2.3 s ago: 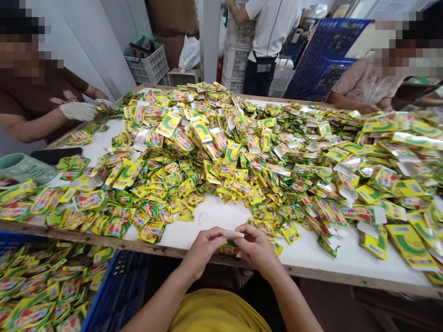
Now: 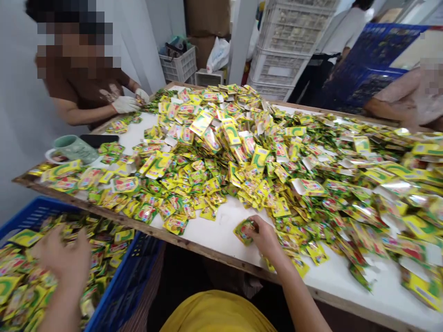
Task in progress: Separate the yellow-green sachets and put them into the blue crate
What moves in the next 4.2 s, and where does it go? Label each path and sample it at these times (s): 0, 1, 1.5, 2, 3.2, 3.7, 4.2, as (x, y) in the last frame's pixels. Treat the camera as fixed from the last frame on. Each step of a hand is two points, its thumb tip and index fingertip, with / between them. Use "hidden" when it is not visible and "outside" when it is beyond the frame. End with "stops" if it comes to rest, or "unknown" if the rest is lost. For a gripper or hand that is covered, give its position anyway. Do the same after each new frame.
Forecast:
yellow-green carton: hidden (233, 242) (239, 246) (243, 248) (237, 246) (244, 246) (242, 250)
bunch of yellow-green sachets: (244, 231) (266, 227) (258, 237) (259, 241) hidden hidden hidden
left hand: (99, 218)/(89, 212) (227, 236)/(236, 232) (252, 249)/(252, 235) (253, 248)/(257, 238) (252, 243)/(251, 242) (256, 241)/(258, 238) (258, 247)/(264, 244)
right hand: (251, 229)/(251, 223) (263, 228)/(263, 223) (267, 237)/(262, 234) (268, 243)/(259, 243) (262, 244)/(256, 239) (266, 243)/(263, 239) (264, 246)/(264, 244)

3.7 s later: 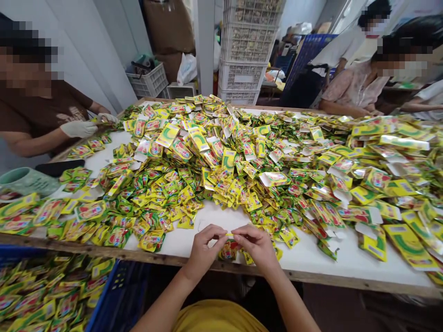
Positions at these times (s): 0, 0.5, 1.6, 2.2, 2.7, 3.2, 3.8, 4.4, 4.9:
yellow-green carton: (230, 247) (228, 251) (232, 250) (235, 248) (133, 256) (67, 325) stops
bunch of yellow-green sachets: hidden hidden hidden hidden hidden hidden (247, 232) (226, 241) (238, 239)
left hand: (225, 238)/(228, 235) (228, 243)/(232, 239) (228, 249)/(232, 233) (228, 249)/(236, 241) (122, 247)/(116, 239) unknown
right hand: (233, 238)/(232, 235) (233, 241)/(234, 239) (237, 242)/(236, 241) (239, 246)/(234, 247) (187, 194)/(186, 187) (194, 206)/(187, 198) (243, 232)/(245, 229) (223, 241)/(229, 238) (236, 238)/(238, 235)

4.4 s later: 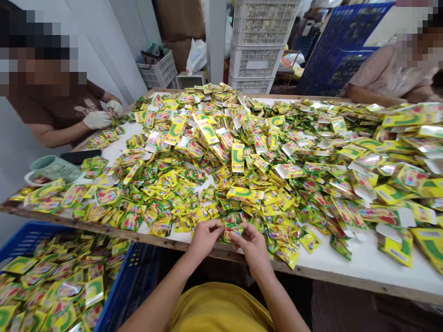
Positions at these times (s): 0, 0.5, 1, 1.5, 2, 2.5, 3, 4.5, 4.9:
yellow-green carton: (244, 195) (247, 195) (236, 231) (228, 237) (223, 233) (220, 234) (220, 236) hidden hidden
bunch of yellow-green sachets: (233, 232) (246, 231) (237, 217) (233, 225) hidden hidden hidden hidden hidden
bunch of yellow-green sachets: hidden hidden hidden hidden hidden hidden hidden (216, 223) (242, 231)
left hand: (225, 229)/(224, 234) (240, 207)/(247, 197) (234, 227)/(232, 226) (231, 235)/(232, 231) (229, 236)/(230, 225) (219, 228)/(222, 219) (222, 227)/(224, 225) (130, 237)/(131, 236) (210, 218)/(216, 218)
right hand: (231, 232)/(237, 229) (245, 230)/(246, 227) (241, 214)/(240, 211) (230, 230)/(228, 226) (225, 233)/(227, 236) (227, 227)/(222, 222) (226, 229)/(224, 226) (219, 220)/(223, 216) (243, 225)/(244, 222)

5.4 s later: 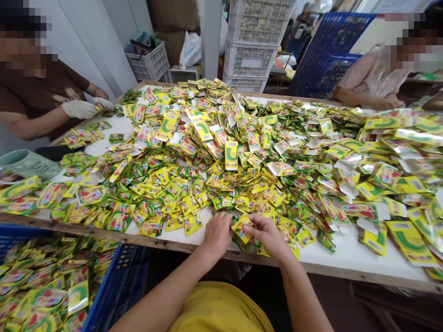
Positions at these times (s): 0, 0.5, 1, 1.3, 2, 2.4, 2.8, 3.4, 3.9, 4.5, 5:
yellow-green carton: (231, 154) (231, 154) (231, 154) (229, 154) (229, 235) (229, 235) (228, 236) (228, 238) (228, 233) (228, 241) (111, 233)
bunch of yellow-green sachets: (242, 228) (224, 227) (229, 237) (236, 229) (229, 222) hidden hidden hidden hidden hidden hidden
left hand: (230, 228)/(231, 224) (214, 233)/(221, 227) (224, 177)/(238, 172) (232, 161)/(235, 156) (230, 233)/(228, 234) (230, 236)/(231, 232) (228, 235)/(230, 228) (229, 234)/(230, 229) (226, 223)/(227, 215) (226, 247)/(233, 243) (102, 225)/(94, 221)
right hand: (243, 226)/(243, 224) (227, 231)/(228, 230) (233, 240)/(228, 234) (238, 230)/(236, 223) (240, 231)/(231, 228) (227, 235)/(224, 236) (238, 236)/(234, 231) (236, 236)/(231, 232) (232, 224)/(231, 221) (238, 250)/(232, 243) (230, 209)/(235, 215)

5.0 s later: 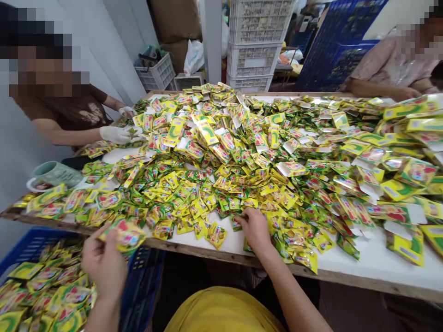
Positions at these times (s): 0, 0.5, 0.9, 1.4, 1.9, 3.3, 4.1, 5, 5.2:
yellow-green carton: (291, 169) (291, 169) (291, 169) (294, 169) (228, 220) (232, 238) (238, 235) (233, 238) (233, 240)
bunch of yellow-green sachets: (238, 220) (217, 233) (211, 244) (234, 235) (264, 225) hidden hidden hidden hidden
left hand: (117, 229)/(110, 225) (95, 250)/(92, 250) (204, 247)/(213, 246) (300, 162)/(284, 163) (229, 207)/(232, 210) (231, 238)/(238, 232) (230, 227)/(234, 223) (231, 229)/(233, 220) (232, 235)/(237, 230)
right hand: (238, 212)/(244, 218) (212, 227)/(216, 222) (219, 249)/(211, 241) (242, 245)/(236, 238) (262, 225)/(260, 218) (241, 242)/(238, 230) (245, 224)/(244, 224) (239, 231)/(237, 226) (241, 236)/(238, 232)

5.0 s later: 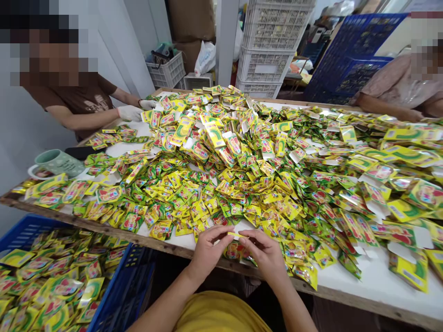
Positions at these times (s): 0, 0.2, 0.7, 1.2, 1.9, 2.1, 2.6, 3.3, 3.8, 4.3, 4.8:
yellow-green carton: (215, 136) (215, 136) (215, 136) (215, 136) (213, 136) (215, 137) (224, 236) (217, 248) (217, 247) (218, 244) (220, 247)
bunch of yellow-green sachets: hidden hidden hidden (221, 218) (200, 232) (219, 238) (233, 221) (216, 240) hidden hidden hidden
left hand: (233, 236)/(235, 227) (234, 243)/(239, 238) (231, 259)/(239, 250) unknown
right hand: (240, 239)/(238, 234) (242, 245)/(239, 241) (248, 260)/(240, 254) (220, 217)/(226, 216) (201, 237)/(204, 230) (216, 243)/(222, 227) (235, 225)/(231, 222) (222, 242)/(222, 243) (227, 241)/(223, 238) (228, 236)/(225, 230) (230, 239)/(229, 236)

